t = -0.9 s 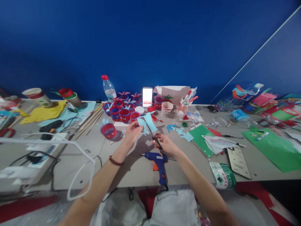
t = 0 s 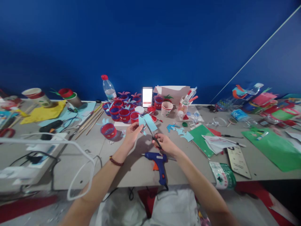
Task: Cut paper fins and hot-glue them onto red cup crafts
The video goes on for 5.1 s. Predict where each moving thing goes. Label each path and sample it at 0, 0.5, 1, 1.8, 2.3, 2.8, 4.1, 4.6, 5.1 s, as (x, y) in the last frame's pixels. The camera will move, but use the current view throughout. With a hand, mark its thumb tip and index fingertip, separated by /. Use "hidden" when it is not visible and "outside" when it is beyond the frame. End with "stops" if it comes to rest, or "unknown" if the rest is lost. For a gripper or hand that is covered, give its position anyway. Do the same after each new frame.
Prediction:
light blue paper sheet: (150, 122) (152, 127) (148, 134) stops
small light blue paper fin: hidden (141, 119) (142, 120) (142, 122) (143, 124) (144, 125) stops

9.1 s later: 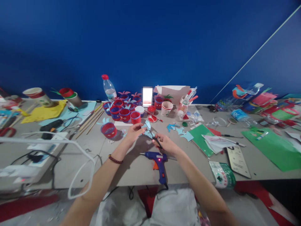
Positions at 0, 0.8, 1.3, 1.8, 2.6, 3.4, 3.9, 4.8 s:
black-handled scissors: (155, 137) (155, 136) (160, 131) (157, 134) (158, 134) (215, 131) (178, 135) (176, 136)
light blue paper sheet: (148, 134) (148, 134) (148, 134) (152, 135) (151, 131) (209, 138) stops
small light blue paper fin: (146, 126) (144, 127) (141, 127) (140, 127) (138, 124) (142, 125) (142, 126) (143, 130)
left hand: (148, 129)/(145, 128) (147, 128)/(146, 128) (142, 125)/(143, 129) (140, 126)/(141, 129) (137, 123)/(139, 127) (143, 125)/(142, 128) (144, 126)/(141, 124) (146, 127)/(142, 127)
right hand: (150, 141)/(156, 142) (151, 139)/(156, 140) (157, 135)/(162, 135) (160, 138)/(158, 133) (160, 138)/(159, 134) (212, 134)/(217, 133) (179, 138)/(183, 138) (162, 137)/(163, 135)

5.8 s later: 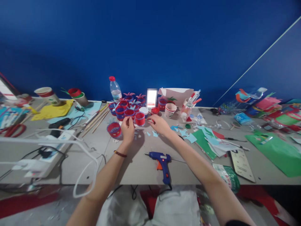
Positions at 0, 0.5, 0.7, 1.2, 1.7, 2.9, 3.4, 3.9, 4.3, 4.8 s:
red cup craft with blue trim: (140, 119) (141, 120) (145, 120) (154, 125) (155, 127) stops
left hand: (131, 118)/(133, 119) (130, 118)/(132, 118) (137, 118)/(136, 116) (154, 131)/(150, 121) (155, 134)/(152, 123) (156, 137)/(153, 119) stops
right hand: (150, 123)/(147, 121) (141, 119)/(140, 120) (148, 116)/(148, 118) (163, 124)/(162, 126) (164, 126)/(163, 123) (161, 132)/(159, 122) (163, 132)/(158, 125) (173, 126)/(163, 119) (159, 139)/(158, 122) (159, 135)/(164, 117)

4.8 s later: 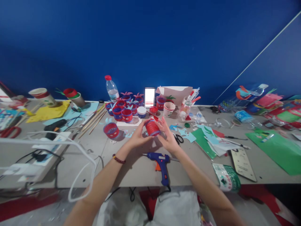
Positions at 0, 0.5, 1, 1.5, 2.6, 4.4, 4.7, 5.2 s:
red cup craft with blue trim: (152, 128) (151, 126) (153, 129) (153, 135) (159, 138) (147, 122) (150, 124) (152, 126)
blue hot glue gun: (161, 161) (161, 161) (161, 161) (161, 161) (161, 161) hidden (178, 145) (175, 126)
left hand: (154, 137)/(151, 120) (152, 132)/(145, 118) (154, 136)/(146, 117) (153, 146)/(153, 121) (157, 150)/(158, 127) (150, 130)/(143, 115) (152, 133)/(145, 116) (153, 136)/(148, 119)
right hand: (157, 135)/(161, 117) (161, 131)/(162, 117) (154, 136)/(155, 122) (159, 129)/(158, 124) (161, 127)/(160, 124) unknown

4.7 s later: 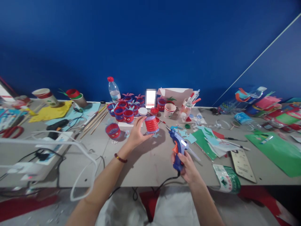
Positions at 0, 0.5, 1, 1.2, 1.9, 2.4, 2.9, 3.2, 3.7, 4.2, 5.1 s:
blue hot glue gun: (179, 145) (176, 127) (172, 131) stops
right hand: (176, 153)/(175, 154) (171, 134)/(170, 138) (169, 133)/(166, 135) (168, 132)/(166, 135) (167, 132)/(166, 136) (164, 135)/(165, 141) (164, 136)/(166, 142) (165, 134)/(165, 137) (166, 133)/(165, 138) stops

